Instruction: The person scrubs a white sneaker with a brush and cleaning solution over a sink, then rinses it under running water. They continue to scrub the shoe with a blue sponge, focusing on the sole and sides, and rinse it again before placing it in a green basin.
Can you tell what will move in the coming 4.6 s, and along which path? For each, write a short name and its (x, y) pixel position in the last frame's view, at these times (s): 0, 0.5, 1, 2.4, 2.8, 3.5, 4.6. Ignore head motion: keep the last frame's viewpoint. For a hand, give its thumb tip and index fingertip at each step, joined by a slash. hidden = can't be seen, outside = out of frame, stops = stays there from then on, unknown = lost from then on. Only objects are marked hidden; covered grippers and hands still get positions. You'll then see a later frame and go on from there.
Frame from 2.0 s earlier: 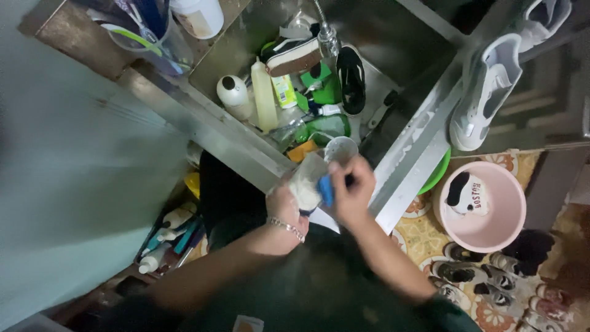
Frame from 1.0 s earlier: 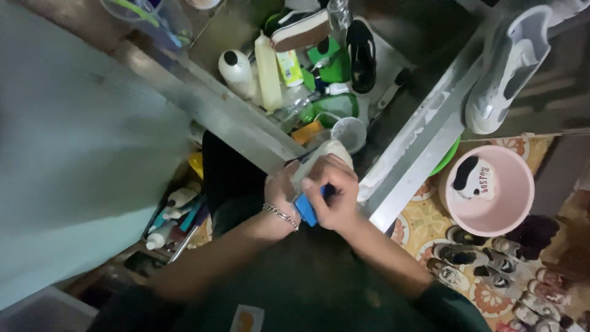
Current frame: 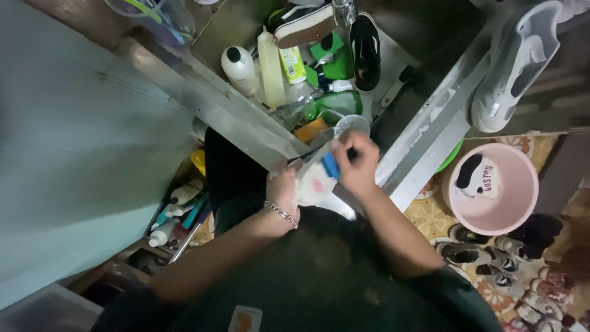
navy sneaker with white sole: (318, 175) (320, 163) (318, 170) (319, 173) (322, 169) (322, 171) (333, 161)
blue scrub brush: (333, 164) (311, 194) (351, 167) (344, 138) (341, 171) (327, 175) (308, 170)
left hand: (307, 164)/(299, 165) (305, 160)/(300, 157) (305, 155)/(303, 159) (301, 159)/(298, 159) (311, 160)/(308, 167) (308, 152)/(306, 157) (306, 158)/(308, 160)
right hand: (328, 146)/(338, 162) (316, 160)/(325, 173) (341, 175)/(350, 153) (344, 149)/(351, 136) (329, 173)/(337, 154) (353, 183)/(354, 180) (327, 161)/(325, 151)

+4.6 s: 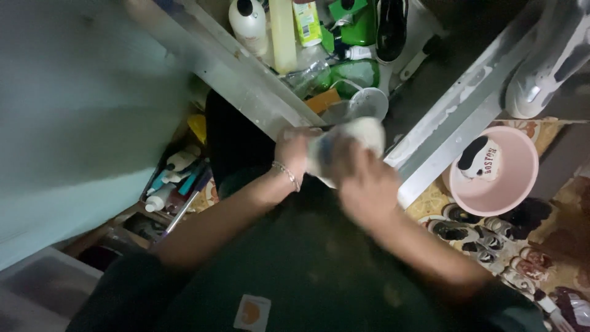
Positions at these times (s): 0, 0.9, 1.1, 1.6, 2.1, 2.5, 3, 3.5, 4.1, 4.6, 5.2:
navy sneaker with white sole: (348, 140) (324, 117) (322, 119) (324, 118) (326, 118) (328, 119) (321, 118) (321, 116) (321, 117) (329, 121) (337, 125)
blue scrub brush: (327, 151) (349, 174) (349, 179) (352, 185) (358, 182) (352, 186) (351, 186) (348, 161) (352, 171) (336, 186) (353, 160)
left hand: (320, 135)/(320, 138) (313, 134)/(299, 141) (322, 138)/(306, 147) (324, 142)/(309, 160) (330, 150)/(314, 169) (330, 144)/(313, 164) (317, 136)/(305, 154) (302, 127)/(296, 143) (318, 130)/(309, 151) (317, 108)/(300, 111) (323, 119)/(317, 119)
right hand: (349, 143)/(349, 132) (342, 170)/(348, 152) (345, 174)/(347, 160) (350, 181)/(349, 171) (357, 174)/(361, 166) (351, 179)/(354, 169) (348, 178)/(350, 159) (345, 159)/(351, 142) (345, 170)/(348, 153) (329, 188)/(332, 173) (342, 164)/(354, 137)

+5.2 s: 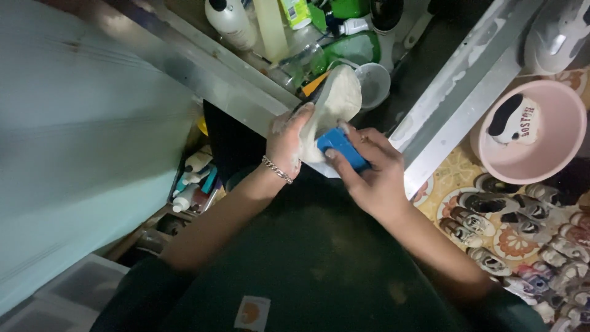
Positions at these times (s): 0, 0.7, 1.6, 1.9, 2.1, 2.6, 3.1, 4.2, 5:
blue scrub brush: (342, 148) (332, 162) (374, 150) (354, 153) (353, 163) (351, 163) (361, 147) (384, 111) (342, 141)
left hand: (313, 105)/(309, 106) (321, 106)/(321, 115) (318, 106)/(315, 104) (299, 105)/(298, 107) (299, 109)/(299, 111) (298, 113)/(298, 117) (297, 115)/(297, 118) (308, 143)/(300, 108) (315, 105)/(316, 109)
right hand: (331, 154)/(340, 123) (341, 171)/(336, 157) (375, 143)/(381, 121) (342, 164)/(360, 134) (331, 172)/(348, 144) (335, 167)/(353, 141) (345, 149)/(365, 121) (372, 119)/(383, 93) (342, 147)/(328, 133)

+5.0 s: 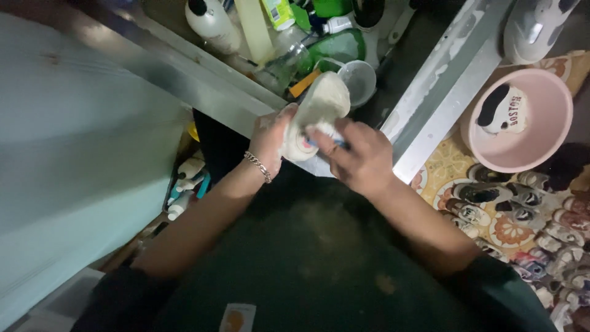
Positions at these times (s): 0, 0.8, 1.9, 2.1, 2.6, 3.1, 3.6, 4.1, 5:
navy sneaker with white sole: (316, 113) (319, 111) outside outside outside outside (351, 28) (318, 80) (307, 67)
blue scrub brush: (327, 139) (337, 137) outside outside outside outside (400, 30) (353, 123) (344, 110)
left hand: (301, 105)/(303, 109) (300, 109)/(301, 120) outside outside outside outside (368, 105)/(325, 23) (315, 117)/(305, 84) (319, 119)/(330, 106)
right hand: (328, 146)/(313, 133) (321, 143)/(331, 115) outside outside outside outside (367, 12)/(381, 26) (346, 124)/(364, 100) (334, 109)/(340, 102)

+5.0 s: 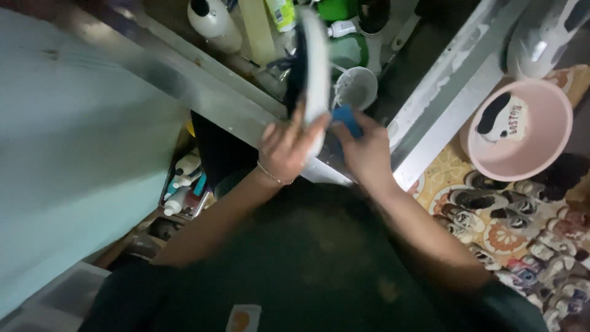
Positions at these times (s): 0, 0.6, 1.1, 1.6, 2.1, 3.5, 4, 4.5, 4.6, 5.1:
navy sneaker with white sole: (311, 81) (319, 88) (317, 86) (321, 91) (314, 92) (320, 121) (324, 122) (330, 119) (324, 124) (342, 96)
blue scrub brush: (346, 123) (342, 142) (336, 143) (343, 107) (369, 112) (355, 135) (338, 148) (326, 151) (353, 128) (387, 118)
left hand: (321, 133)/(332, 121) (314, 125)/(314, 103) (312, 128)/(317, 101) (313, 126)/(319, 105) (315, 128)/(298, 97) (316, 151)/(311, 108) (318, 151)/(314, 107) (319, 153)/(318, 110) (317, 153)/(314, 112) (336, 160)/(307, 107)
right hand: (336, 122)/(342, 114) (328, 140)/(343, 117) (323, 139)/(336, 122) (342, 113)/(352, 88) (348, 121)/(385, 93) (340, 141)/(356, 110) (323, 155)/(331, 131) (316, 150)/(322, 138) (343, 130)/(350, 120) (337, 114)/(363, 113)

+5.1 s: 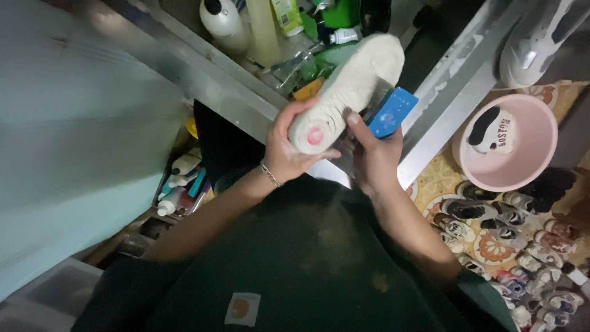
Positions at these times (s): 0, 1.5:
navy sneaker with white sole: (348, 92) (282, 77)
blue scrub brush: (390, 113) (345, 151)
left hand: (340, 155)/(313, 102) (315, 104)/(282, 74)
right hand: (343, 108)/(367, 109) (333, 155)/(346, 123)

